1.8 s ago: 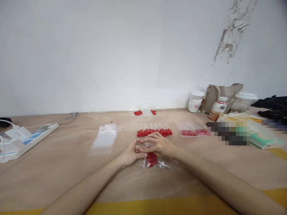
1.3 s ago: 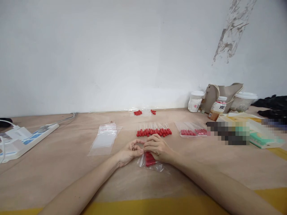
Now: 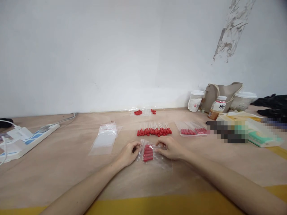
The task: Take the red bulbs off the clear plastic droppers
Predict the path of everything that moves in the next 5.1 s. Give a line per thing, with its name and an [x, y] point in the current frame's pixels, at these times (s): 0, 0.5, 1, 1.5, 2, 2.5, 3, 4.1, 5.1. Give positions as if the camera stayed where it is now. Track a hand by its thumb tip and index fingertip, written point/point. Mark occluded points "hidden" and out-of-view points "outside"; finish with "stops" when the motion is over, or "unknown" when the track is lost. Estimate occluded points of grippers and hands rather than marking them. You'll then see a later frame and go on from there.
clear zip bag: [155, 155] [153, 155] [152, 154] [151, 153] [148, 151] stops
bunch of red-bulb droppers: [149, 150] [149, 149] [147, 151] [145, 149] [140, 148] [140, 151] [135, 152] [123, 154] [134, 130]
left hand: [141, 148]/[143, 148] [144, 151]/[150, 145] [147, 155]/[148, 152] [147, 152]/[146, 152] [140, 150]/[144, 147] [140, 149]/[141, 153] [140, 159]/[140, 156] [123, 161]/[123, 158] [138, 126]/[137, 127]

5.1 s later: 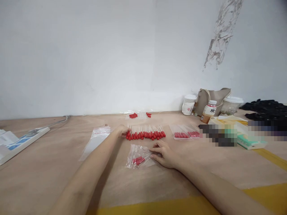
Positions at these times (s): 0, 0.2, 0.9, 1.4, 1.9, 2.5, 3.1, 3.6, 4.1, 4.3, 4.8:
bunch of red-bulb droppers: [141, 160] [141, 160] [141, 160] [141, 160] [136, 158] [129, 156] [114, 142] [124, 130] [134, 135] stops
left hand: [133, 129]/[132, 130] [132, 130]/[130, 132] [126, 134]/[126, 139] [130, 154]/[132, 155] [137, 160]/[141, 156] [127, 158]/[131, 154] [113, 144]/[112, 140] [121, 135]/[127, 133] [132, 138]/[138, 137] [133, 138]/[135, 132] [133, 167]/[141, 156]
right hand: [152, 157]/[149, 151] [152, 157]/[149, 152] [152, 156]/[149, 151] [153, 156]/[149, 151] [150, 156]/[148, 152] [152, 157]/[150, 152] [152, 157]/[150, 152] [152, 156]/[149, 152] [152, 157]/[149, 152] [152, 156]/[150, 152] [151, 168]/[145, 153]

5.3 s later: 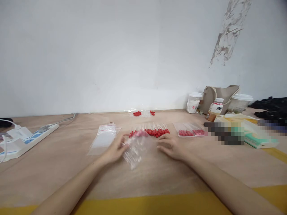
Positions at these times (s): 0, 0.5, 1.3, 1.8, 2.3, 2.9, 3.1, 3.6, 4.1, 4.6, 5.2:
clear zip bag: [136, 149] [106, 136] [103, 138] stops
clear zip bag: [184, 130] [184, 129] [157, 137] [143, 155] [138, 153] [137, 157] [137, 157] [136, 156] stops
bunch of red-bulb droppers: hidden hidden [162, 129] [146, 148] [141, 148] hidden hidden hidden hidden hidden [140, 151]
left hand: [128, 144]/[128, 136] [96, 140]/[98, 137] [127, 141]/[129, 138] [136, 159]/[140, 149] [141, 148]/[147, 145] [147, 150]/[150, 151] [147, 151]/[149, 150] [142, 145]/[145, 147] [141, 144]/[144, 148] [145, 151]/[143, 156] [135, 153]/[140, 143]
right hand: [161, 147]/[157, 143] [189, 136]/[186, 135] [170, 128]/[171, 132] [151, 152]/[153, 149] [149, 151]/[151, 143] [144, 156]/[152, 146] [144, 154]/[152, 146] [149, 146]/[146, 143] [148, 147]/[146, 149] [147, 153]/[150, 157] [148, 151]/[145, 152]

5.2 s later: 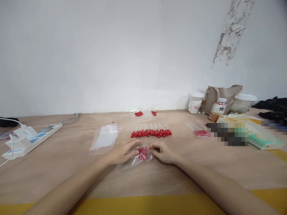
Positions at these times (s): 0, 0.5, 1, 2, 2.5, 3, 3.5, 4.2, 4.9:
bunch of red-bulb droppers: [143, 151] [143, 151] [145, 152] [168, 131] [164, 129] [164, 130] [165, 131] hidden hidden
clear dropper with red bulb: hidden hidden [142, 158] [141, 154] [141, 154] [141, 154] [141, 154] [144, 154] [153, 147]
left hand: [137, 153]/[142, 143] [134, 158]/[138, 144] [134, 159]/[138, 146] [132, 159]/[137, 148] [132, 159]/[137, 149] [132, 159]/[137, 149] [132, 159]/[137, 148] [134, 161]/[139, 150] [133, 166]/[139, 151]
right hand: [150, 151]/[148, 152] [145, 158]/[143, 150] [143, 155]/[142, 153] [175, 128]/[171, 127] [166, 130]/[161, 128] [165, 131]/[161, 125] [151, 152]/[150, 150] [145, 159]/[143, 155] [156, 150]/[154, 146]

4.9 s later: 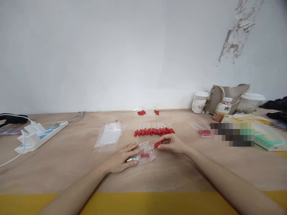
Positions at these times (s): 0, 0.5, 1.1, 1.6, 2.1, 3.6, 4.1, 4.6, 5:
clear dropper with red bulb: [156, 145] [181, 120] [171, 128] [175, 128] [175, 131] stops
clear dropper with red bulb: [143, 156] [143, 156] [143, 156] [143, 156] [143, 156] [143, 156] [147, 158] [161, 144] [176, 123]
right hand: [159, 148]/[157, 144] [181, 121]/[182, 119] [172, 129]/[169, 127] [177, 127]/[175, 126] [176, 130]/[174, 129] [153, 152]/[146, 148] [152, 163]/[150, 156] [166, 141]/[165, 141] [179, 123]/[180, 123]

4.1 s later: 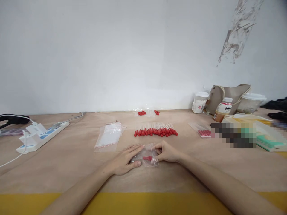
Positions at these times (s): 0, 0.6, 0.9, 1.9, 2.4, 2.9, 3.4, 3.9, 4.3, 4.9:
clear zip bag: [145, 156] [143, 156] [141, 154] [132, 146] [111, 135] [108, 135] stops
clear zip bag: [203, 131] [203, 131] [203, 131] [203, 131] [204, 130] [202, 128] [174, 128] [163, 152] [159, 149] [166, 152]
clear dropper with red bulb: [147, 158] [161, 144] [176, 123] hidden hidden hidden hidden hidden hidden hidden
left hand: [140, 163]/[145, 147] [136, 166]/[141, 150] [133, 153]/[138, 149] [125, 142]/[123, 145] [110, 136]/[107, 129] [118, 140]/[120, 133] [143, 141]/[144, 138] [149, 141]/[148, 140] [150, 150]/[145, 143] [152, 150]/[151, 147]
right hand: [152, 164]/[150, 157] [166, 142]/[165, 142] [179, 124]/[181, 123] [182, 128]/[181, 128] [194, 126]/[202, 125] [202, 131]/[201, 131] [164, 131]/[163, 127] [165, 139]/[165, 138] [156, 149]/[155, 145] [152, 144]/[144, 145]

